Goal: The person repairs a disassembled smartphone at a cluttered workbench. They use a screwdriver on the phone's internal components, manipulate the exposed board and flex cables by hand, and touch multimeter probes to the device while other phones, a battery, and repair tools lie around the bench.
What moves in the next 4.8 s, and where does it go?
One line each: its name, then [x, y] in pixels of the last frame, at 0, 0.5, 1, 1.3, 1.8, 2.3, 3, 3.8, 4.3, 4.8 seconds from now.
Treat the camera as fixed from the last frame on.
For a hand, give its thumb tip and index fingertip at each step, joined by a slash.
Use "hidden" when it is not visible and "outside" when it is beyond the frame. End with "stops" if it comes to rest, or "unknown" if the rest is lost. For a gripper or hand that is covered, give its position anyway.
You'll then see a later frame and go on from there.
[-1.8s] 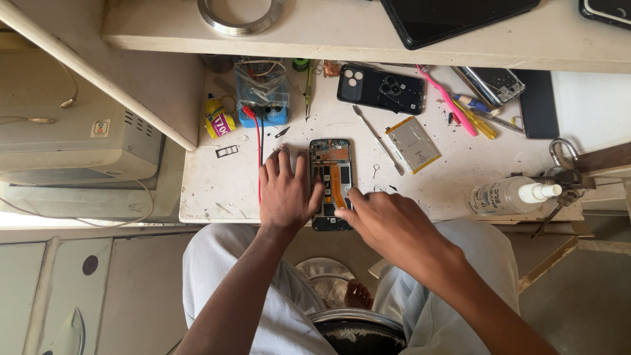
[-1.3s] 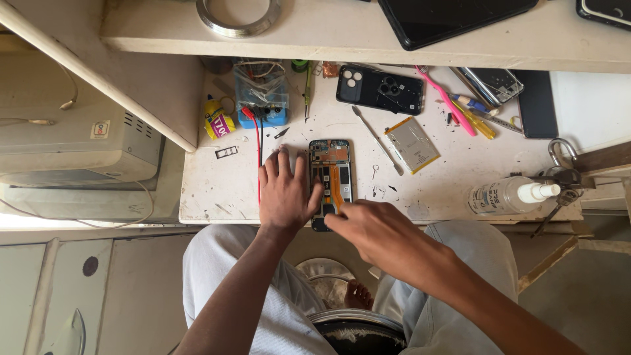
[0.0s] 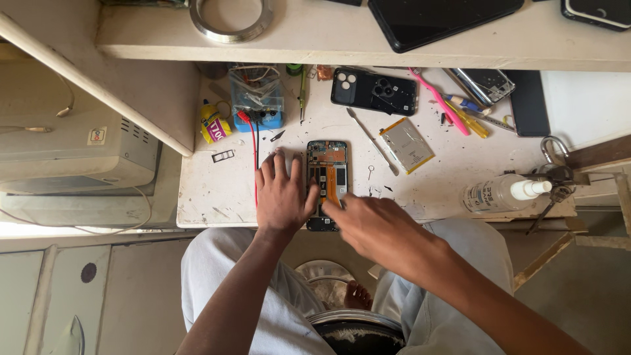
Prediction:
right hand: [343, 230]/[338, 214] [344, 221]/[343, 209] [344, 221]/[338, 203] [344, 223]/[349, 210] [344, 219]/[346, 212] [358, 212]/[357, 206] [353, 233]/[351, 224] [343, 230]/[329, 214] [346, 227]/[344, 217] [340, 240]/[338, 220]

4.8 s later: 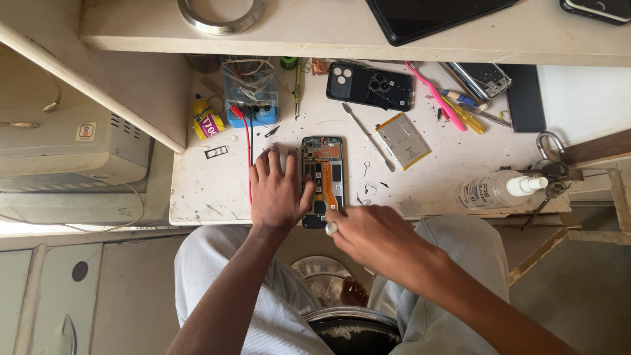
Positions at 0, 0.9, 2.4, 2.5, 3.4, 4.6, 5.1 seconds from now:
disassembled smartphone with orange flex cable: [322, 182] [323, 181] [323, 181] [323, 182] [324, 181] [327, 191] [334, 193]
silver precision screwdriver: [331, 227] [372, 206] [353, 198] [353, 199] hidden hidden hidden
left hand: [311, 180]/[289, 155] [309, 177]/[289, 153] [310, 179]/[290, 152] [310, 179]/[290, 152] [311, 179]/[290, 151] [312, 183]/[292, 160] [297, 205]/[289, 222]
right hand: [337, 240]/[335, 219] [366, 211]/[364, 212] [348, 221]/[350, 212] [348, 221]/[350, 212] [357, 229]/[348, 221] [350, 219]/[362, 221] [358, 222]/[362, 207]

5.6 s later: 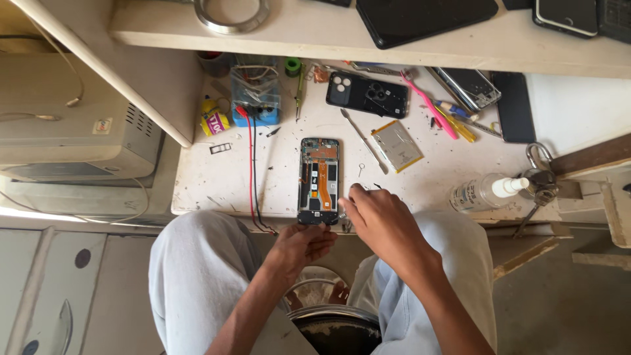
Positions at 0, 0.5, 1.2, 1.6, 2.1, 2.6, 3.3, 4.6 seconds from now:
disassembled smartphone with orange flex cable: [318, 182] [318, 162] [317, 160] [317, 159] stops
silver precision screwdriver: hidden [340, 190] [349, 188] [340, 178] [328, 181] [326, 184] [316, 178] [333, 173]
left hand: [320, 225]/[328, 231] [319, 208]/[331, 212] [318, 199]/[331, 209] stops
right hand: [346, 206]/[359, 206] [344, 190]/[346, 185] [345, 188]/[354, 180] [345, 181]/[349, 176] [332, 182]/[334, 176] [332, 185]/[331, 178] [320, 181]/[322, 173] [337, 162]/[340, 175]

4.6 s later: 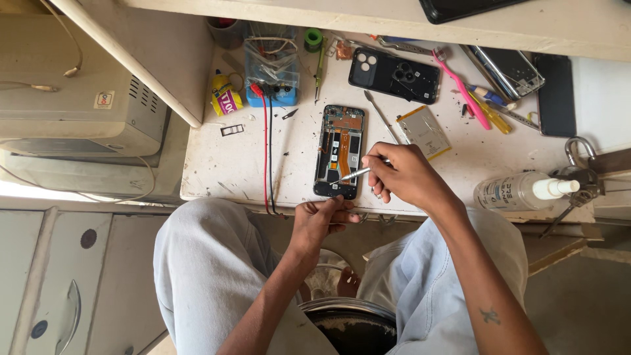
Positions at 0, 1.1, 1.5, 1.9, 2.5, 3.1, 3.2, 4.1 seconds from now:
silver precision screwdriver: [361, 172] hidden hidden hidden hidden [343, 168] stops
right hand: [366, 160]/[368, 174] [351, 186]/[347, 182] [342, 178]/[335, 170] [335, 181]/[343, 172] [337, 173]/[343, 170] [344, 168]/[359, 173] [348, 163]/[353, 154] [348, 172]/[348, 161]

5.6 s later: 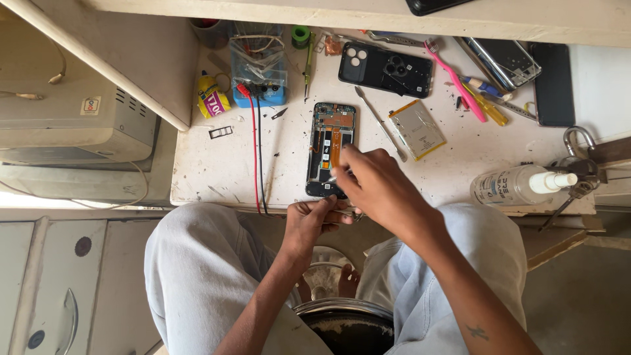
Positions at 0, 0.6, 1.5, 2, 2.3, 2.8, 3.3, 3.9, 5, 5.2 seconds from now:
disassembled smartphone with orange flex cable: [331, 150] [333, 149] [338, 151] [333, 145] [335, 145] [336, 144] [335, 143] [334, 132] [333, 139] [332, 140]
silver precision screwdriver: [336, 175] [370, 154] [384, 150] [333, 172] [326, 175] [321, 177] hidden hidden hidden hidden
left hand: [331, 197]/[345, 206] [319, 189]/[313, 177] [316, 175]/[315, 174] [307, 186]/[306, 193] [307, 185]/[309, 196] [307, 187]/[308, 196] [304, 191]/[305, 198] [305, 192]/[305, 201] [302, 191]/[303, 201] [299, 191]/[300, 201]
right hand: [335, 176]/[350, 170] [372, 161]/[372, 157] [385, 154]/[387, 152] [339, 175]/[343, 166] [335, 178]/[339, 169] [321, 170]/[333, 168] [327, 191]/[313, 189] [312, 181]/[321, 175] [305, 185]/[303, 159] [313, 179]/[315, 174]

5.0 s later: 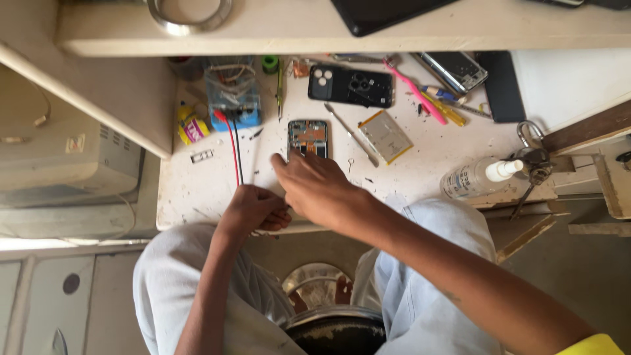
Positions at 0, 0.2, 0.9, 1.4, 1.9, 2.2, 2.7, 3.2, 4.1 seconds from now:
right hand: [284, 191]/[280, 167] [291, 185]/[293, 180] [286, 185]/[289, 179] [292, 185]/[292, 180] [286, 198]/[282, 187] [284, 198]/[282, 185] [284, 195]/[271, 176] [284, 182]/[292, 183] [287, 184]/[283, 180]

